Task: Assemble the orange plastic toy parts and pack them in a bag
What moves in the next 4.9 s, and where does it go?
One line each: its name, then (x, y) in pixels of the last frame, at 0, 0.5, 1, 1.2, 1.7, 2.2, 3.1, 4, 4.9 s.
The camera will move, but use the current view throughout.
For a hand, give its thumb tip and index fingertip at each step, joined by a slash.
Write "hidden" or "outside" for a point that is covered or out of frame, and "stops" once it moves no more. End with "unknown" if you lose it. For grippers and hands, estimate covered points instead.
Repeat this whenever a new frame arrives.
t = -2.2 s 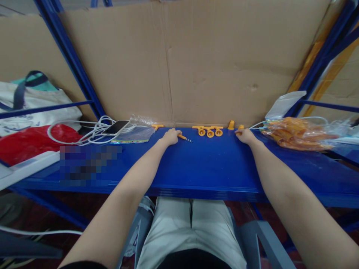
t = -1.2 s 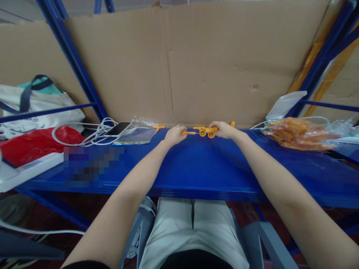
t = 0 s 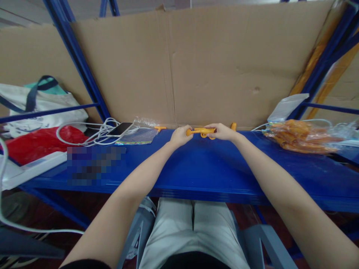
right hand: (207, 135)/(202, 130) (208, 135)/(208, 129) (206, 124)/(208, 131) (206, 128)/(207, 129) (205, 130)/(207, 130) (206, 123)/(208, 136) (207, 129)/(207, 129) (205, 128)/(208, 133) (209, 121)/(208, 132)

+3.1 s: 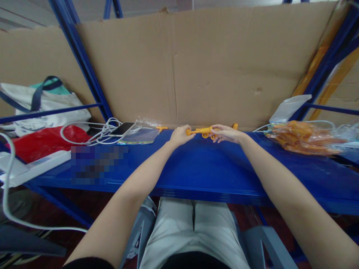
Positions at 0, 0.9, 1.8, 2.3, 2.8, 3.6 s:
left hand: (194, 134)/(190, 132) (195, 135)/(190, 133) (199, 135)/(193, 133) (202, 136)/(195, 136) (201, 134)/(195, 133) (197, 132)/(190, 131)
right hand: (208, 129)/(208, 130) (206, 128)/(209, 134) (210, 122)/(209, 132) (212, 124)/(211, 132) (211, 120)/(211, 131) (206, 123)/(209, 129)

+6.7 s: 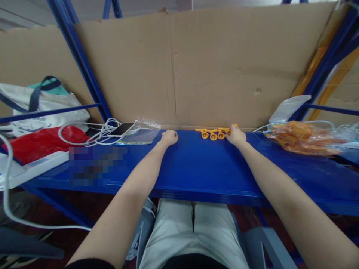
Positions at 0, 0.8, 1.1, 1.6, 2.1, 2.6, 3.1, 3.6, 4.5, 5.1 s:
orange T-shaped stem with spring: (222, 130) (220, 131) (220, 131) (216, 131) (216, 131) (213, 129) stops
orange plastic cone: (229, 132) hidden hidden (219, 135) (221, 137) (218, 135) stops
orange T-shaped stem with spring: hidden hidden hidden (175, 139) (175, 139) (175, 139) (175, 139) (176, 139) (186, 139) (190, 142)
assembled orange toy: (213, 136) (213, 136) (213, 136) (207, 136) (207, 136) stops
assembled orange toy: (221, 135) (221, 135) (221, 135) (213, 135) (214, 135) (212, 135) stops
left hand: (175, 135)/(176, 138) (191, 142)/(191, 144) (192, 142)/(191, 144) (192, 142)/(192, 144) (192, 142)/(192, 144) (192, 142)/(193, 143) (193, 142)/(193, 143) (192, 142)/(194, 142) (181, 141)/(185, 140) (184, 142)/(189, 143)
right hand: (226, 134)/(228, 129) (223, 136)/(225, 132) (222, 135)/(224, 133) (217, 136)/(217, 132) (219, 136)/(218, 137) (218, 137)/(216, 136) (220, 136)/(219, 138) (219, 137)/(216, 136) (227, 132)/(230, 128) (234, 124)/(232, 122)

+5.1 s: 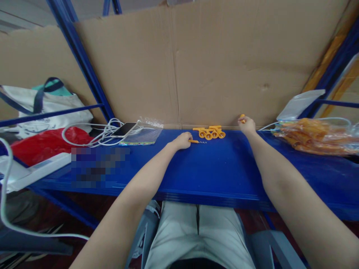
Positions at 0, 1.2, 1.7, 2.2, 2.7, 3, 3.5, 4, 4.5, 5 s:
orange T-shaped stem with spring: (194, 141) (196, 139) (197, 136) (199, 136) (199, 135) (199, 135) (199, 133) stops
orange plastic cone: (242, 118) (225, 135) (220, 134) (217, 134) (217, 133) (215, 135) (215, 133) stops
left hand: (187, 142)/(192, 142) (191, 142)/(193, 139) (196, 138)/(197, 136) (199, 140)/(199, 134) (199, 138)/(199, 134) (198, 138)/(198, 134) stops
right hand: (238, 122)/(237, 120) (227, 138)/(220, 133) (221, 137)/(215, 132) (215, 137)/(214, 130) (217, 136)/(214, 130) (215, 133)/(215, 134) (218, 129)/(217, 131) (218, 126)/(219, 137) (221, 124)/(222, 138) (219, 129)/(216, 129)

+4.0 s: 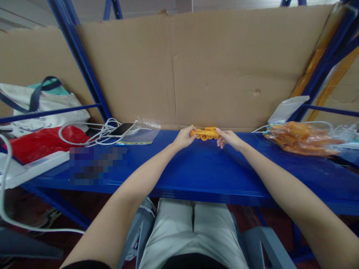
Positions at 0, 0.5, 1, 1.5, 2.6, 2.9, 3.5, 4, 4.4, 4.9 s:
right hand: (213, 127)/(214, 138) (216, 126)/(216, 139) (214, 131)/(211, 130) (214, 127)/(214, 136) (212, 129)/(213, 137) (212, 134)/(211, 129) (211, 133)/(211, 132) (211, 136)/(211, 128) (211, 133)/(211, 133) (212, 131)/(214, 137)

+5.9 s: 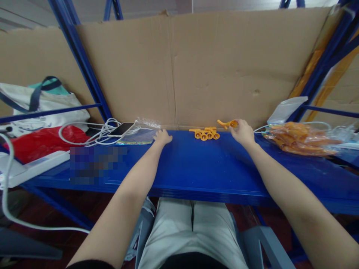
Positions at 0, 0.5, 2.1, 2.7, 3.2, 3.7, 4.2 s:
orange T-shaped stem with spring: (211, 129) (211, 129) (213, 129) (219, 129) hidden hidden hidden
orange T-shaped stem with spring: (223, 124) (221, 132) hidden hidden hidden hidden hidden
orange plastic cone: (233, 124) (225, 137) (225, 137) hidden hidden hidden hidden
assembled orange toy: (198, 135) (198, 135) (202, 135) (206, 133) hidden hidden hidden
assembled orange toy: (210, 135) (210, 135) (214, 135) (217, 138) hidden hidden hidden
clear plastic bag: (141, 133) (146, 134) hidden (182, 134) (184, 139) (177, 138) (177, 137)
right hand: (229, 127)/(232, 122) (225, 139)/(223, 135) (222, 138)/(220, 133) (225, 135)/(223, 131) (211, 140)/(211, 136) (216, 140)/(218, 135) (217, 133)/(217, 130)

